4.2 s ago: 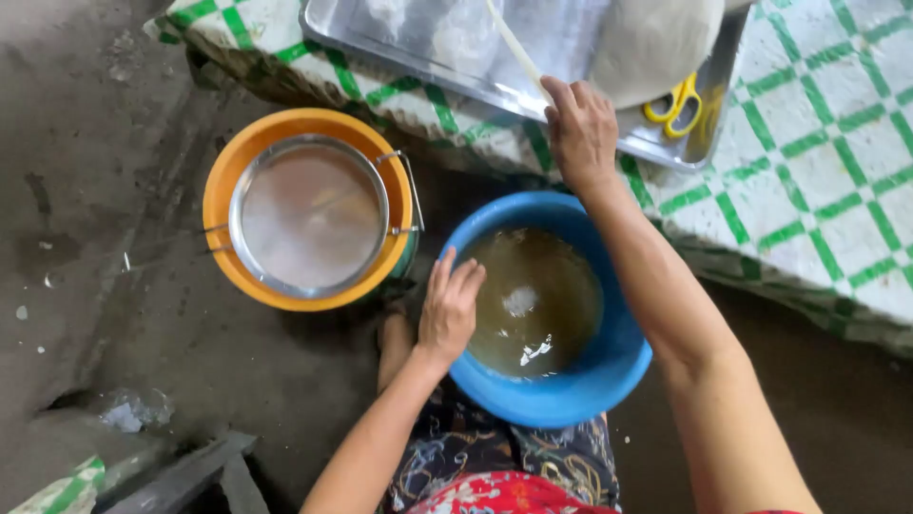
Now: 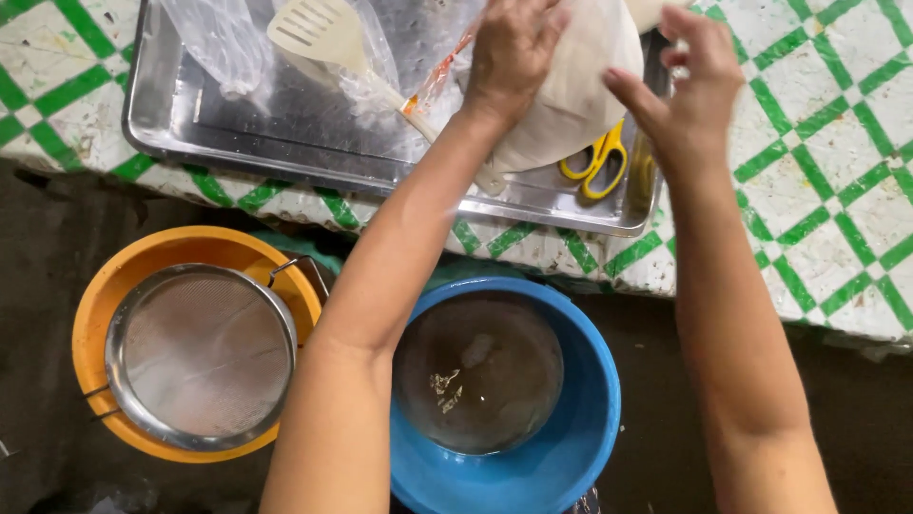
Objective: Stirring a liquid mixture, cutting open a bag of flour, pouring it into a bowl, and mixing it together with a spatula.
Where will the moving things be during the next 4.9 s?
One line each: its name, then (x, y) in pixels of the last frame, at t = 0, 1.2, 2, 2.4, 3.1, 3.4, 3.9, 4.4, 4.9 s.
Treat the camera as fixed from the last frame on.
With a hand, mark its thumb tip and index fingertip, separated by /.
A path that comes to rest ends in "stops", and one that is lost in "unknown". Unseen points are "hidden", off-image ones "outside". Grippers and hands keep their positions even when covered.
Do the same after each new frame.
white plastic flour bag: (571, 89) (573, 103) (584, 88) (576, 177) (522, 462) (519, 475) (513, 430) (491, 428) (480, 429)
left hand: (567, 7)/outside (553, 30)/(583, 29) (552, 25)/outside (515, 106)/(563, 75) (489, 397)/(506, 376) (479, 412)/(523, 402) (448, 406)/(446, 382) (465, 400)/(445, 370) (461, 407)/(452, 378)
right hand: (602, 65)/(664, 17) (605, 133)/(605, 130) (637, 98)/(643, 81) (661, 194)/(664, 161) (491, 386)/(490, 366) outside/(540, 413) (533, 468)/(524, 393) (521, 472)/(536, 381) (500, 452)/(503, 419)

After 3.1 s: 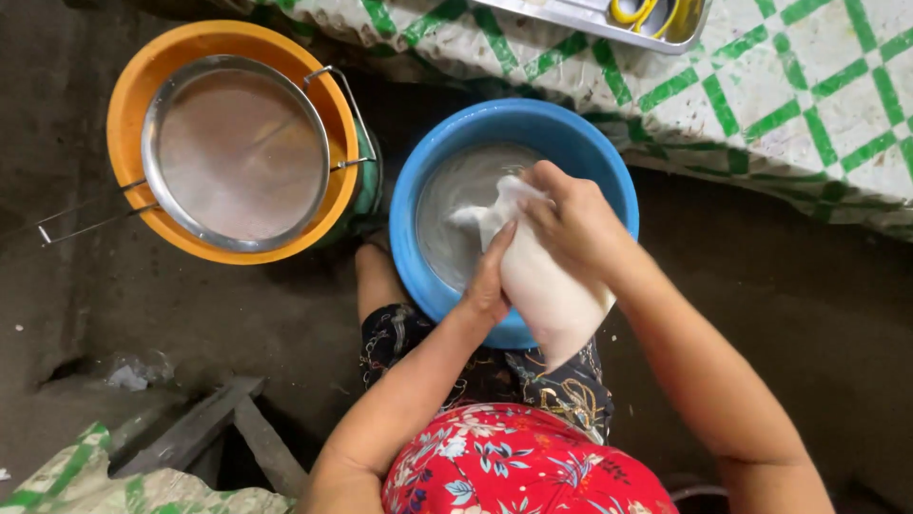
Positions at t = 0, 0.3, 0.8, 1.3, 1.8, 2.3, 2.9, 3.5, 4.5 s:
white plastic flour bag: (545, 278) (545, 278) (537, 259) (521, 234) (511, 235) (527, 232) (539, 238) (548, 240) (565, 241)
left hand: (520, 210)/(533, 214) (512, 219)/(550, 229) (475, 240)/(472, 230) (500, 201)/(480, 184) (494, 213)/(486, 190) (480, 207)/(479, 188) (490, 218)/(494, 216) (507, 234)/(498, 221) (534, 239)/(499, 235)
right hand: (523, 202)/(523, 185) (572, 325)/(570, 221) (555, 282)/(553, 213) (547, 272)/(570, 189) (529, 255)/(535, 220) (565, 236)/(593, 207) (609, 234)/(591, 218) (608, 222)/(616, 214) (601, 239)/(615, 237)

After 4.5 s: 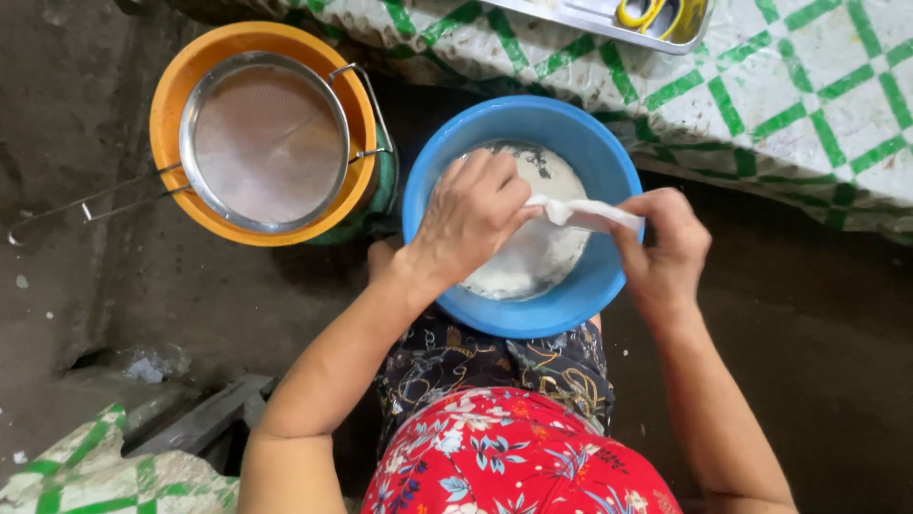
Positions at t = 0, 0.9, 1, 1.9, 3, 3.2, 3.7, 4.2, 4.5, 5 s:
white plastic flour bag: (573, 213) (560, 211) (565, 204) (554, 200) (535, 224) (533, 219) (539, 209) (541, 210) (546, 205) (553, 208)
left hand: (544, 208)/(509, 204) (523, 202)/(515, 192) (539, 201)/(506, 197) (544, 227)/(544, 198) (565, 191)/(563, 182) (545, 201)/(543, 181) (541, 209)/(541, 196) (539, 200)/(547, 198) (519, 195)/(524, 192) (539, 194)/(540, 192)
right hand: (609, 214)/(622, 212) (589, 211)/(600, 209) (585, 208)/(614, 211) (592, 171)/(574, 176) (546, 198)/(557, 198) (548, 202)/(560, 204) (552, 196)/(557, 201) (546, 208)/(553, 200) (578, 192)/(581, 194) (587, 188)/(593, 184)

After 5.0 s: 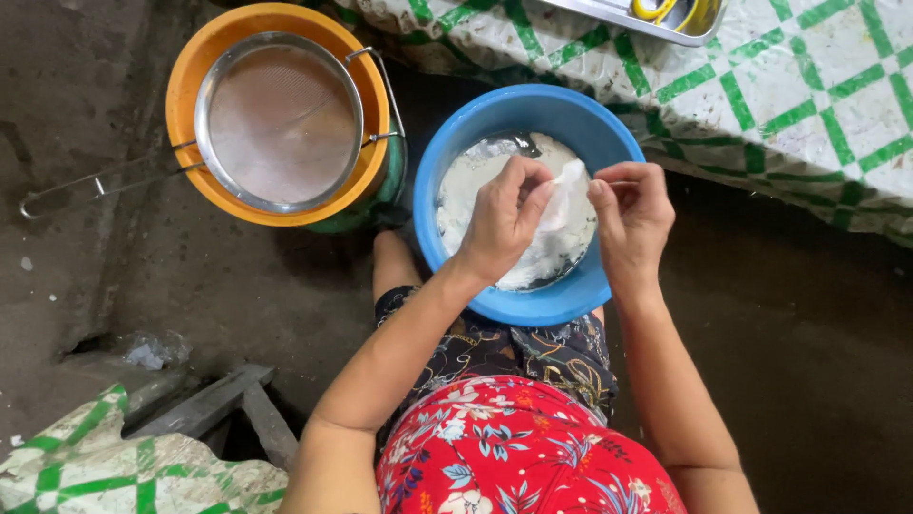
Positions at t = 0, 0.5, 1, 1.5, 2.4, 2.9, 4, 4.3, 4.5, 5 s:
white plastic flour bag: (564, 197) (562, 186) (560, 188) (557, 193) (576, 199) (579, 204) (532, 214) (541, 202) (547, 192) (552, 184)
left hand: (551, 182)/(551, 180) (538, 190)/(537, 184) (566, 191)/(553, 194) (540, 202)/(537, 184) (528, 173)/(505, 175) (518, 177)/(506, 176) (517, 166)/(504, 173) (523, 177)/(509, 175) (512, 156)/(518, 160) (508, 157)/(532, 152)
right hand: (597, 179)/(603, 176) (596, 182)/(596, 180) (579, 178)/(579, 168) (580, 180)/(595, 175) (633, 190)/(651, 194) (693, 193)/(688, 194) (580, 202)/(583, 202) (591, 198)/(587, 195) (619, 194)/(604, 185) (616, 198)/(599, 188)

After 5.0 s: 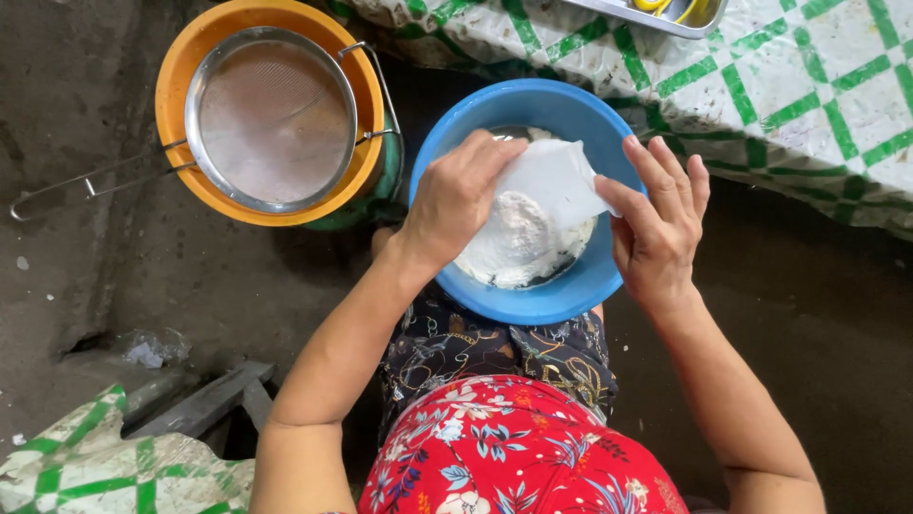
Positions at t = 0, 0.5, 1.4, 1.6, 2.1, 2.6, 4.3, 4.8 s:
white plastic flour bag: (549, 183) (556, 194) outside outside outside outside hidden outside
yellow-handled scissors: (663, 6) (663, 6) outside outside outside stops
left hand: (503, 155)/(528, 151) (505, 167)/(524, 120) outside outside outside outside unknown
right hand: (614, 197)/(597, 187) (643, 192)/(626, 177) (647, 7)/outside outside outside outside (812, 71)/(781, 82) (787, 69)/(757, 88)

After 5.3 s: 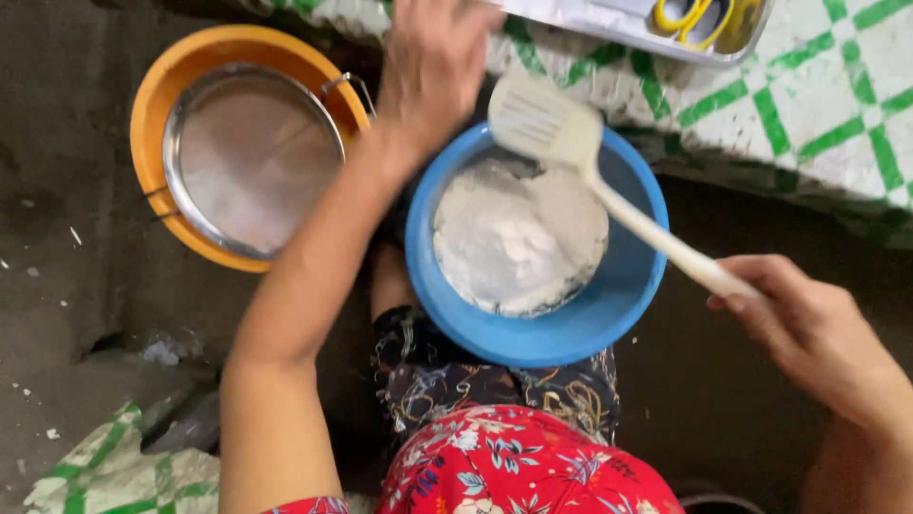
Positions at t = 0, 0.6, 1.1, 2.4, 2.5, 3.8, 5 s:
cream slotted spatula: (606, 197) (525, 302) (515, 293) (579, 280) (551, 271) (584, 272) (558, 315)
blue plastic basin: (536, 243) (527, 252) (530, 273) stops
left hand: (476, 76)/(498, 59) (463, 255)/(468, 225) (439, 253)/(438, 220) (432, 250)/(426, 216) (431, 250)/(425, 216) (430, 248)/(419, 213) (434, 217)/(423, 183)
right hand: (731, 301)/(715, 276) (558, 315)/(569, 313) (544, 303)/(551, 300) (592, 253)/(604, 260) (571, 250)/(578, 256) (594, 255)/(610, 257) (574, 302)/(586, 310)

